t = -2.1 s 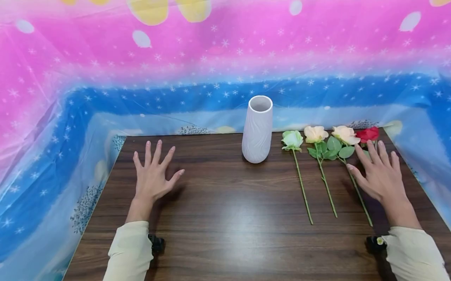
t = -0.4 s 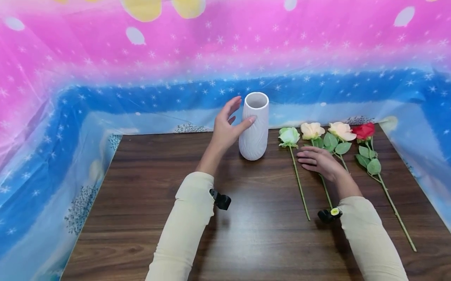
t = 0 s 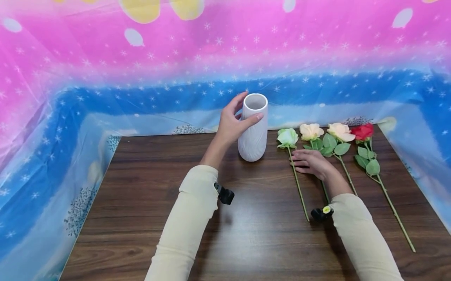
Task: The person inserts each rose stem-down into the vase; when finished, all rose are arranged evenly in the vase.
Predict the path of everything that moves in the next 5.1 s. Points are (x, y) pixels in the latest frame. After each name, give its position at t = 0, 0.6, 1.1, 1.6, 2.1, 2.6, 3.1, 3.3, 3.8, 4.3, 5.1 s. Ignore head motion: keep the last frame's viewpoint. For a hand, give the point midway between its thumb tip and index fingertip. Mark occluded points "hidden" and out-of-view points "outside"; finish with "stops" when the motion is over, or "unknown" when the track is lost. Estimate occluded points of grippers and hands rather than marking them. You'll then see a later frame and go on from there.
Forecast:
pale green rose: (288, 141) (291, 141) (294, 139) (293, 136) (299, 120) (313, 105) (334, 83) (344, 73) (360, 47) (384, 20) (390, 5)
right hand: (286, 152) (283, 156) (285, 155) (286, 152) (288, 138) (294, 126) (308, 107) (313, 98) (322, 77) (337, 53) (344, 31)

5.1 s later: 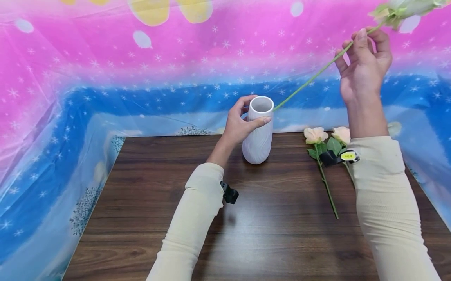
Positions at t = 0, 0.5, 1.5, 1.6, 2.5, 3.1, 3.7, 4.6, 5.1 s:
pale green rose: (399, 10) (389, 2) (357, 9) (357, 12) (310, 39) (291, 57) (288, 66) (263, 96) (257, 96)
right hand: (352, 35) (346, 25) (318, 38) (315, 40) (280, 71) (269, 85) (266, 94) (267, 104) (270, 108)

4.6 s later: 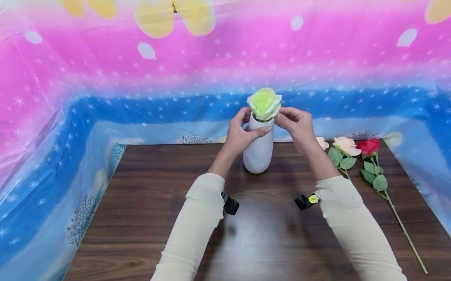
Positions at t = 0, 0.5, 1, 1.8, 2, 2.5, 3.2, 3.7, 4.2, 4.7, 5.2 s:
peach rose: (322, 144) (322, 144) (322, 144) (322, 144) (322, 144) (322, 144) (322, 144) (315, 155) (314, 156) (313, 154) (309, 146)
right hand: (268, 114) (271, 117) (288, 124) (324, 153) (324, 159) (314, 170) (310, 172) (310, 175) (311, 177) (310, 175) (307, 168)

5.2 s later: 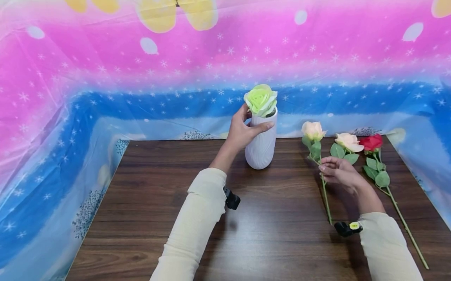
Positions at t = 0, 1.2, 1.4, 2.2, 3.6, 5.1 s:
peach rose: (313, 137) (328, 101) (332, 94) (355, 70) (373, 32) (386, 14)
right hand: (309, 165) (309, 137) (310, 131) (317, 110) (322, 80) (314, 58)

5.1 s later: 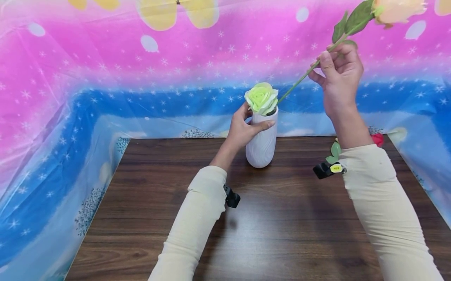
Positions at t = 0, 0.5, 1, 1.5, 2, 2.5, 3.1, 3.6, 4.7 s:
peach rose: (389, 12) (363, 16) (336, 24) (308, 41) (305, 51) (313, 59) (302, 67) (290, 81) (292, 85)
right hand: (316, 56) (302, 63) (285, 72) (273, 87) (271, 89) (283, 77) (275, 86) (270, 95) (274, 111)

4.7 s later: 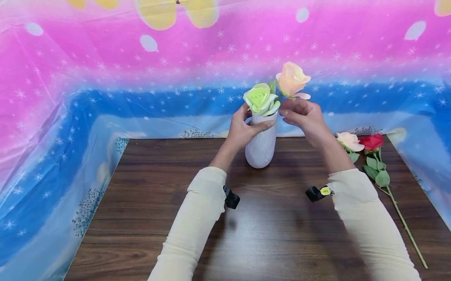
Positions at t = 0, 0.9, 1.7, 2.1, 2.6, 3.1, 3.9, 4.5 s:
right hand: (274, 111) (334, 131) (348, 150) (345, 163) (341, 171) (342, 171) (339, 173) (332, 171)

